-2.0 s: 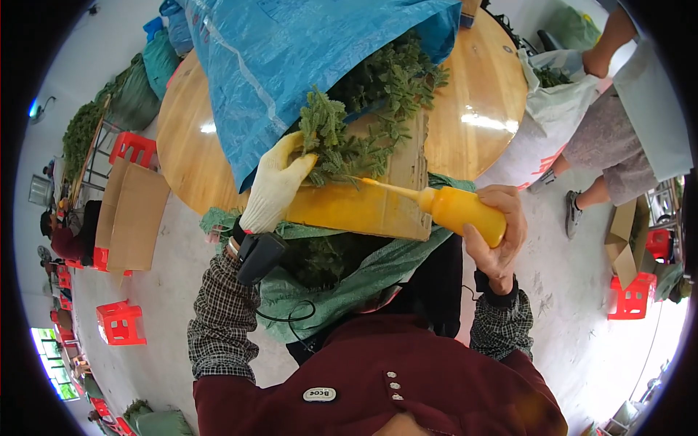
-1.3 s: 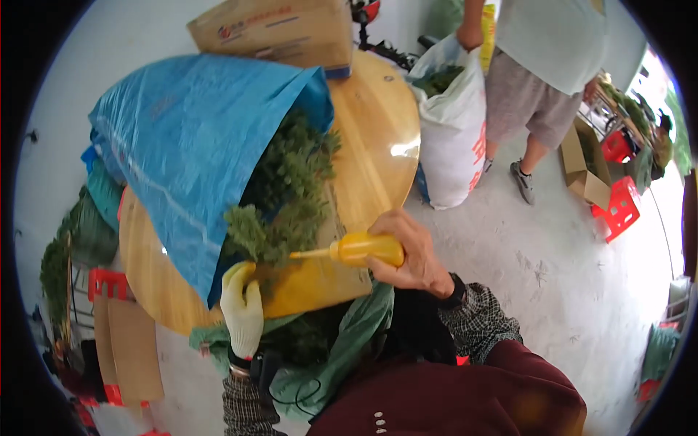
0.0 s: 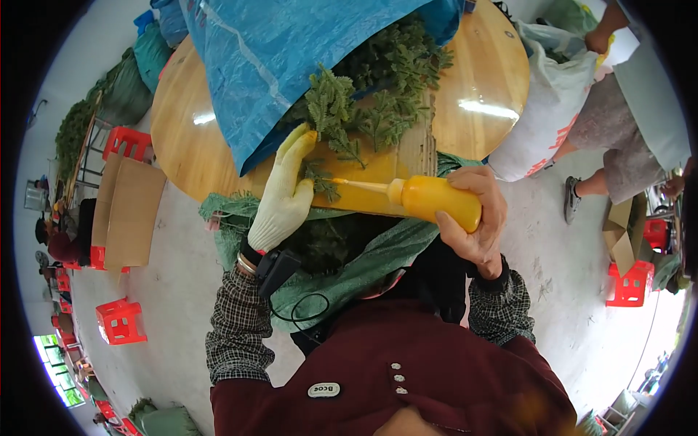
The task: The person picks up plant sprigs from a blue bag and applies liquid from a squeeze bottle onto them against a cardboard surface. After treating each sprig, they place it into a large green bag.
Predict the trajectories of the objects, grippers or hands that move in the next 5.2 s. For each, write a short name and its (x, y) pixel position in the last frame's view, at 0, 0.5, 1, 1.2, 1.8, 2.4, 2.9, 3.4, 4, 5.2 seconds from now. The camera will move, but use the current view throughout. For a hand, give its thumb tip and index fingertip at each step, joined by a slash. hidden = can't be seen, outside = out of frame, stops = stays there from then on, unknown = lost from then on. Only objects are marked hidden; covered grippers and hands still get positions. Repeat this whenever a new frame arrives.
yellow squeeze bottle: (432, 199) (418, 202) (401, 195) (387, 190) (402, 201) (427, 217) (439, 221) (429, 197) (451, 216) (436, 202)
green plant sprig: (321, 180) (315, 183) (322, 180) (322, 180) (320, 178) (320, 179) (321, 180) (304, 220) hidden hidden
green plant sprig: (340, 140) (340, 140) (340, 140) (340, 140) (340, 140) (340, 140) (340, 140) (340, 140) (317, 159) (311, 197)
left hand: (307, 181)/(311, 139) (302, 181)/(286, 156) (318, 187)/(294, 162) stops
right hand: (442, 213)/(454, 180) (428, 216)/(439, 185) (412, 211)/(421, 176) (396, 204)/(402, 171) (408, 216)/(416, 185) (427, 231)/(442, 200) (444, 236)/(458, 206) (435, 211)/(450, 182) (450, 232)/(470, 201) (444, 217)/(459, 184)

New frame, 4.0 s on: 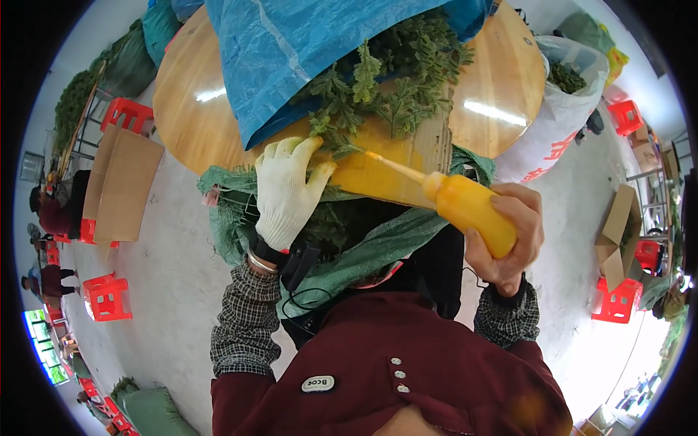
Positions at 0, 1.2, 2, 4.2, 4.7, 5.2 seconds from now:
yellow squeeze bottle: (468, 209) (452, 194) (456, 199) (456, 217) (430, 179) (431, 191)
green plant sprig: (333, 137) (321, 177) hidden hidden hidden hidden
green plant sprig: hidden (342, 119) (339, 153) (336, 158) (333, 178) hidden
left hand: (327, 167)/(316, 141) (322, 142)/(307, 130) (327, 159)/(319, 134) (332, 169)/(314, 146) (322, 191)/(312, 177) (317, 165)/(306, 136)
right hand: (464, 225)/(490, 196) (458, 210)/(477, 178) (463, 216)/(483, 187) (458, 233)/(475, 206) (430, 193)/(451, 162) (433, 205)/(451, 176)

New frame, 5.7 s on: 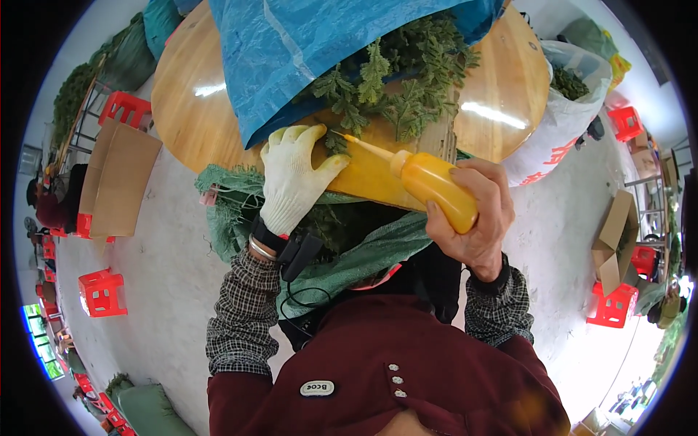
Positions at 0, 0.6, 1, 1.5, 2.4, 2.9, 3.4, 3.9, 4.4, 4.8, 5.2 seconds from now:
yellow squeeze bottle: (432, 186) (414, 169) (413, 171) (429, 195) (418, 172) (441, 167) (457, 180) (441, 169) (447, 180) (452, 191) (453, 188)
green plant sprig: hidden hidden hidden hidden (342, 124) (342, 124) (338, 131) (311, 179) (320, 163) (313, 177) (327, 180)
green plant sprig: hidden hidden hidden hidden hidden hidden hidden (332, 121) (327, 119) (318, 148) (326, 153)
left hand: (337, 159)/(319, 129) (335, 148)/(312, 122) (337, 150)/(313, 124) (335, 153)/(313, 125) (330, 147)/(314, 130) (315, 188)/(309, 176) (326, 154)/(323, 135) (307, 201)/(295, 172) (312, 142)/(305, 131) (294, 177)/(290, 166) (310, 180)/(304, 169)
right hand: (433, 201)/(455, 173) (414, 180)/(429, 151) (416, 182)/(428, 154) (432, 208)/(448, 182) (418, 186)/(435, 157) (438, 177)/(461, 154) (456, 191)/(481, 167) (443, 182)/(465, 156) unknown

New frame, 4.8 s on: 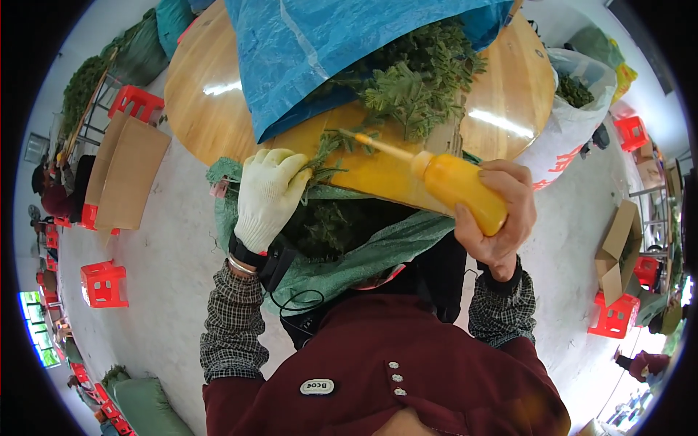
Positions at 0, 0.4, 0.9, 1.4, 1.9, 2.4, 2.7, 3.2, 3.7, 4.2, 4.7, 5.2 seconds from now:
yellow squeeze bottle: (458, 187) (458, 185) (450, 199) (480, 211) (456, 201) (441, 208) (437, 212) (450, 227) (454, 235) (459, 249) (468, 226) (446, 279)
green plant sprig: (324, 173) (338, 177) (329, 208) hidden hidden hidden hidden hidden hidden hidden hidden hidden
green plant sprig: (330, 145) (337, 151) (353, 156) (361, 156) (363, 162) (360, 160) (361, 161) (364, 161) (367, 161) (369, 161) (369, 167) (349, 230)
left hand: (305, 172)/(302, 162) (321, 176)/(316, 165) (308, 217)/(307, 195) (355, 179)/(347, 157) (365, 182)/(350, 142) (367, 182)/(344, 143) (365, 181)/(345, 145) unknown
right hand: (465, 196)/(490, 171) (458, 197)/(481, 168) (457, 215)/(473, 182) (477, 222)/(500, 197) (461, 214)/(480, 185) (440, 220)/(459, 196) (435, 221)/(450, 198) (448, 239)/(463, 217) (450, 246)/(468, 226) (455, 261)/(475, 246) (463, 242)/(489, 222) (440, 294)/(460, 273)

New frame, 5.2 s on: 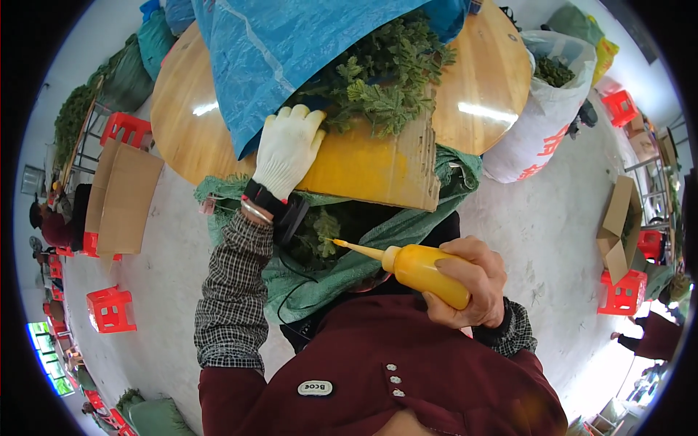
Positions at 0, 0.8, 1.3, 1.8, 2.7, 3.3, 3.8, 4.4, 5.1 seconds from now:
yellow squeeze bottle: (425, 271) (428, 218) (400, 186) (427, 201) (427, 205) (492, 188) (470, 202) (478, 170) (440, 198)
green plant sprig: (334, 120) (332, 163) (332, 165) (331, 163) (333, 163) (308, 208) hidden hidden hidden
green plant sprig: hidden hidden hidden hidden hidden (384, 114) (370, 134) (359, 150) (331, 156)
left hand: (318, 131)/(317, 117) (325, 172)/(308, 153) (325, 174)/(307, 152) (327, 174)/(307, 153) (326, 170)/(309, 148) (297, 191)/(295, 179) (320, 168)/(307, 142) (334, 156)/(334, 145) (325, 163)/(307, 141)
right hand: (424, 288)/(437, 264) (427, 231)/(443, 204) (404, 200)/(411, 170) (427, 217)/(438, 188) (429, 219)/(444, 190) (491, 201)/(521, 181) (473, 213)/(495, 190) (485, 185)/(500, 158) (443, 213)/(459, 182)

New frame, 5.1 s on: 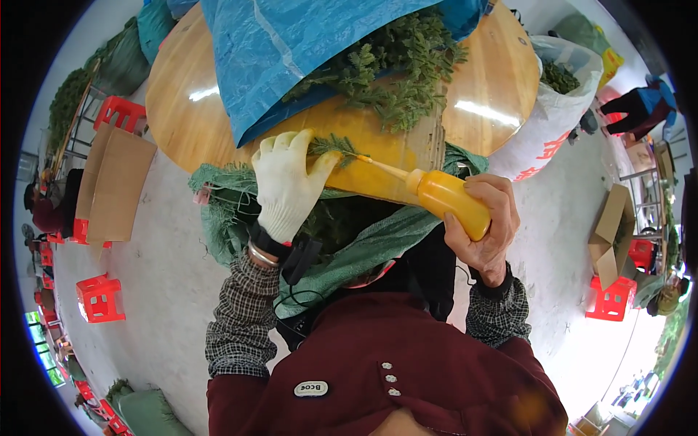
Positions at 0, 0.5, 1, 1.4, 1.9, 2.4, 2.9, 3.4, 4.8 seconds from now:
yellow squeeze bottle: (449, 199) (429, 174) (444, 183) (457, 194) (492, 202) (459, 150) (470, 162) (452, 199) (448, 198)
green plant sprig: hidden hidden hidden hidden hidden (353, 81) (343, 108) (324, 133) (345, 144)
left hand: (327, 156)/(310, 132) (329, 159)/(312, 136) (335, 157)/(320, 130) (334, 158)/(323, 134) (317, 165)/(309, 148) (317, 161)/(312, 140) (326, 161)/(326, 140) (327, 176)/(323, 159) (359, 190)/(351, 174)
right hand: (450, 214)/(470, 184) (431, 187)/(443, 155) (444, 196)/(460, 167) (458, 207)/(475, 181) (488, 211)/(514, 187) (460, 161)/(480, 134) (471, 173)/(490, 151) (450, 210)/(475, 186) (457, 211)/(471, 188)

